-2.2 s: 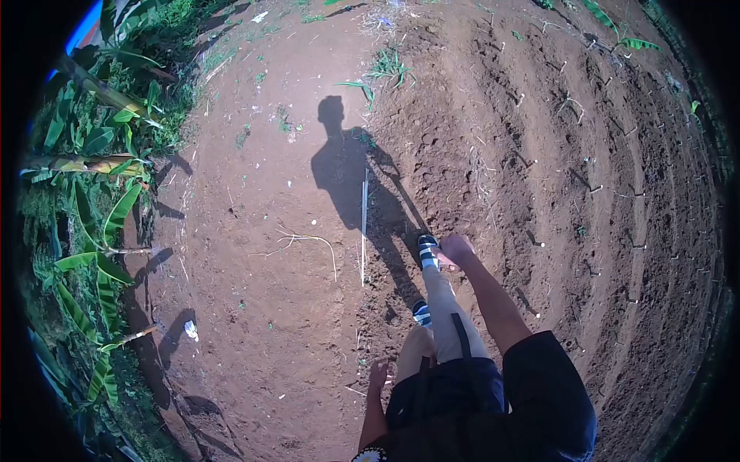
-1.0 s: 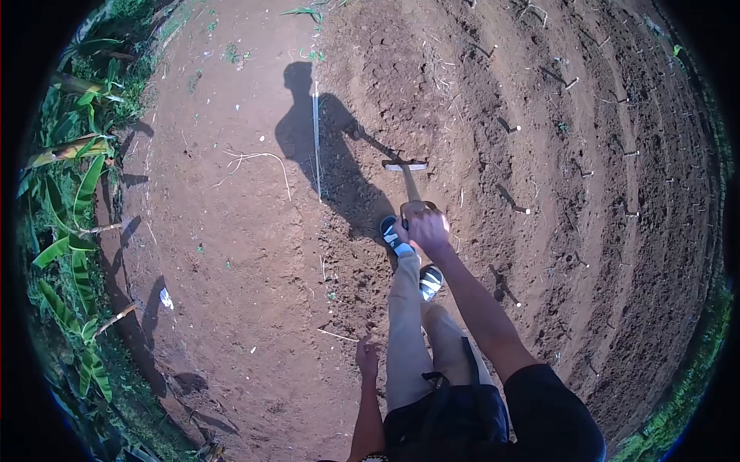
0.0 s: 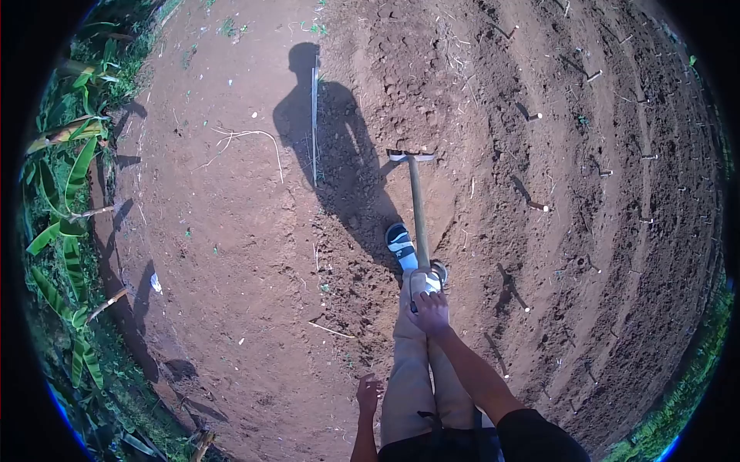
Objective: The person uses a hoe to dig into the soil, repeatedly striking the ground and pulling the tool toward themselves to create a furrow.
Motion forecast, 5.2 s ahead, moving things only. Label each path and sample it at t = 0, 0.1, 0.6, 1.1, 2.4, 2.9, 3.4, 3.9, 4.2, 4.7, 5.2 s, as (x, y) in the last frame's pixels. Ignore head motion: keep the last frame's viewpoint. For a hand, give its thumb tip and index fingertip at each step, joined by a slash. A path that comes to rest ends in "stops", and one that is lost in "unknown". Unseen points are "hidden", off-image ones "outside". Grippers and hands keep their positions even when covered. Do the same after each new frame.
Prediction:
digging fork with wooden shaft and D-handle: (419, 217) (418, 219) (422, 213) (425, 215) (452, 152) (458, 158) (441, 175) (437, 179) (439, 187) (448, 203) (444, 216)
left hand: (374, 382)/(373, 375) (374, 382)/(374, 375) (372, 389)/(370, 382) (344, 393)/(345, 386) (277, 282)/(281, 279) (301, 286)/(304, 281) (278, 198)/(283, 190) (282, 303)/(285, 295) (298, 330)/(299, 321) (396, 352)/(398, 344) (421, 272)/(431, 272)
right hand: (409, 304)/(418, 299) (409, 311)/(418, 303) (421, 311)/(427, 298) (405, 160)/(466, 190) (466, 167)/(495, 170) (468, 217)/(482, 226) (449, 238)/(450, 234) (433, 241)/(443, 246) (432, 239)/(440, 242) (427, 271)/(446, 247) (449, 282)/(452, 278)

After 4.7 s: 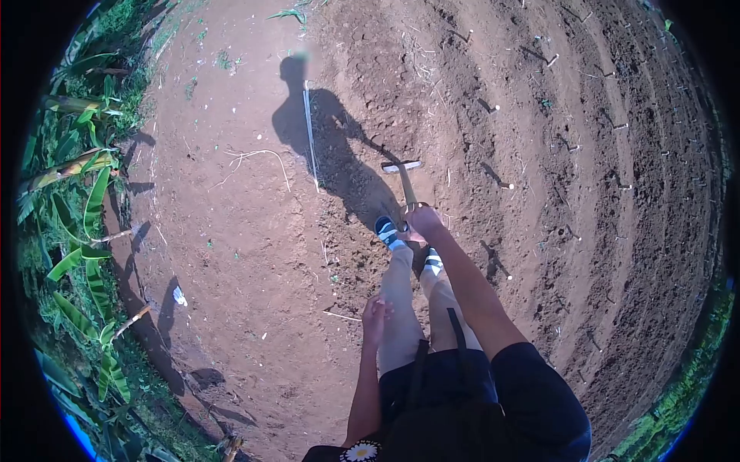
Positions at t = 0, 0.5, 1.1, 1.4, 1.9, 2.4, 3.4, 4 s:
digging fork with wooden shaft and D-handle: (408, 189) (408, 200) (408, 219) (410, 223) (411, 222) (375, 229) (390, 297) (391, 257)
left hand: (381, 301)/(384, 296) (394, 240)/(405, 242) (407, 276)/(406, 272) (407, 289)/(403, 285) (369, 348)/(362, 343) (378, 385)/(380, 380) (358, 365)/(359, 359) (344, 338)/(340, 331)
right hand: (398, 239)/(412, 222) (417, 247)/(421, 244) (410, 293)/(413, 284) (413, 298)/(418, 294) (416, 296)/(420, 294) (345, 224)/(379, 204) (383, 295)/(393, 272) (389, 287)/(400, 276)

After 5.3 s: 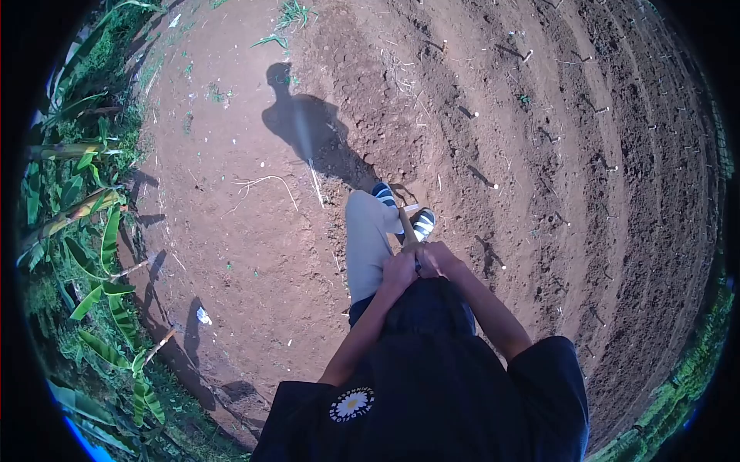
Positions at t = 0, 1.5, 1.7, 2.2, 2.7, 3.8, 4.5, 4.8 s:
digging fork with wooden shaft and D-handle: (407, 228) (395, 230) (397, 240) (407, 255) (410, 257) (407, 315) (409, 293) (411, 287)
left hand: (412, 267)/(412, 256) (400, 275)/(398, 276) (405, 286)/(402, 286) (416, 314)/(415, 307) (423, 322)/(422, 314) (415, 340)/(414, 334) (413, 318)/(411, 311) (414, 315)/(413, 310)
right hand: (419, 270)/(419, 258) (402, 269)/(403, 261) (412, 294)/(415, 286) (421, 314)/(421, 310) (426, 318)/(426, 316) (422, 340)/(426, 332) (419, 320)/(421, 310) (424, 313)/(426, 305)

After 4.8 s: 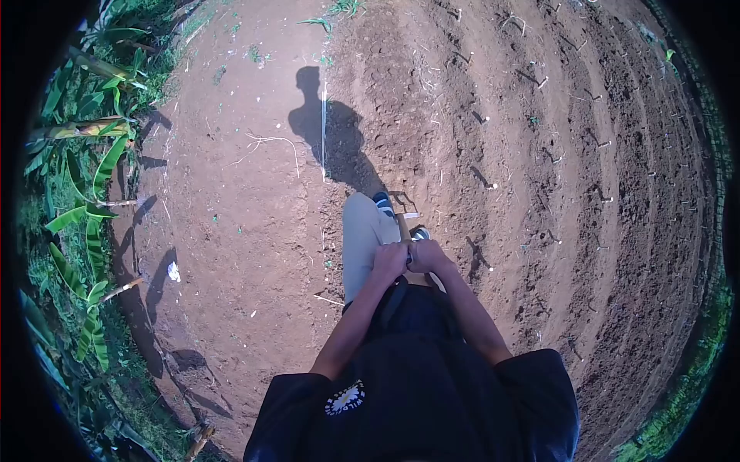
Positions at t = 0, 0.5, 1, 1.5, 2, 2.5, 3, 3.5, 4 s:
digging fork with wooden shaft and D-handle: (404, 229) (406, 228) (403, 224) (401, 212) (395, 195) (394, 205) (393, 210) (392, 225) (396, 250)
left hand: (401, 261)/(401, 255) (407, 270)/(406, 271) (408, 272)/(405, 275) (406, 258)/(406, 261) (400, 232)/(400, 236) (393, 237)/(390, 236) (392, 237)/(392, 236) (393, 243)/(394, 239) (397, 296)/(398, 290)
right hand: (412, 261)/(415, 254) (411, 276)/(416, 269) (413, 282)/(417, 272) (410, 268)/(416, 259) (403, 243)/(408, 237) (402, 241)/(405, 236) (401, 242)/(403, 234) (405, 245)/(405, 238) (403, 303)/(406, 296)

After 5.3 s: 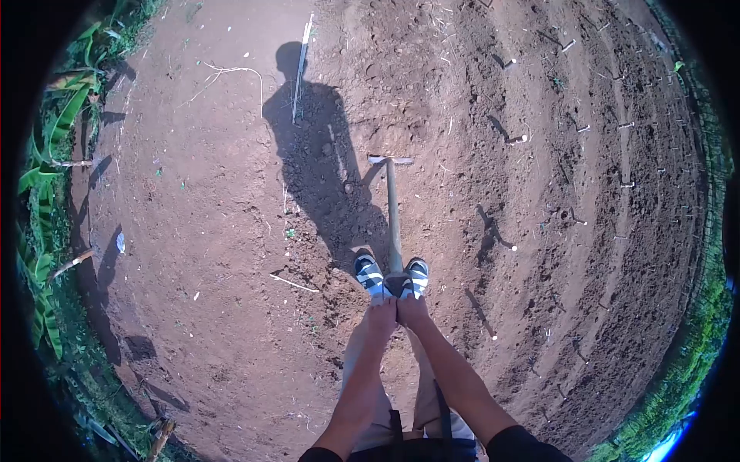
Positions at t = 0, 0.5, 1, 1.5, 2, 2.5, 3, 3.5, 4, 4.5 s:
digging fork with wooden shaft and D-handle: (393, 218) (396, 284) (396, 299) (430, 263) (446, 232) (451, 221) (440, 207) (427, 190) (401, 185) (388, 217)
left hand: (392, 314)/(392, 302) (393, 356)/(393, 340) (395, 365)/(396, 345) (445, 347)/(442, 319) (461, 322)/(453, 299) (461, 322)/(455, 306) (460, 317)/(459, 302) (449, 301)/(445, 288) (396, 276)/(389, 274) (368, 310)/(370, 291)
right hand: (397, 310)/(399, 306) (395, 378)/(404, 351) (402, 363)/(414, 345) (452, 341)/(456, 320) (468, 321)/(467, 296) (476, 326)/(471, 298) (466, 324)/(467, 304) (450, 315)/(459, 296) (400, 284)/(407, 272) (387, 312)/(384, 297)

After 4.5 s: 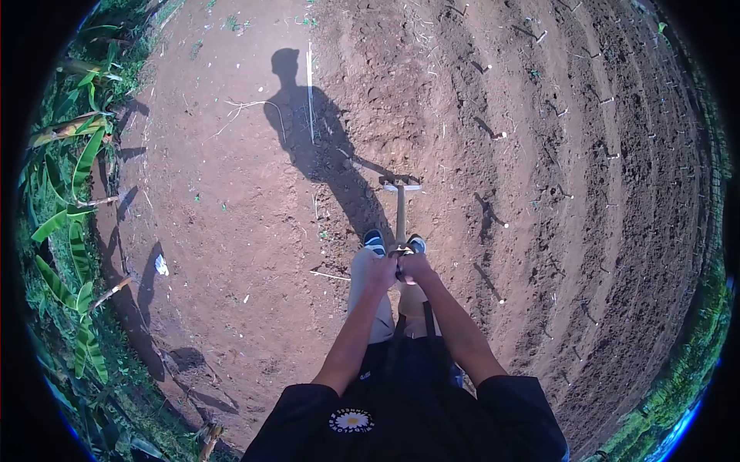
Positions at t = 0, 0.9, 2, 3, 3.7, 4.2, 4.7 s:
digging fork with wooden shaft and D-handle: (400, 216) (400, 221) (388, 185) (393, 184) (407, 237) stops
left hand: (394, 278)/(394, 265) (311, 345)/(304, 338) (341, 316)/(341, 314) (342, 370)/(341, 365) (361, 386)/(360, 382) (362, 382)/(362, 378) (363, 363)/(362, 360)
right hand: (406, 278)/(404, 268) (400, 256)/(406, 249) (393, 231)/(402, 222) (396, 194)/(407, 187) (404, 277)/(413, 277) (403, 302)/(410, 299) (404, 308)/(411, 300)

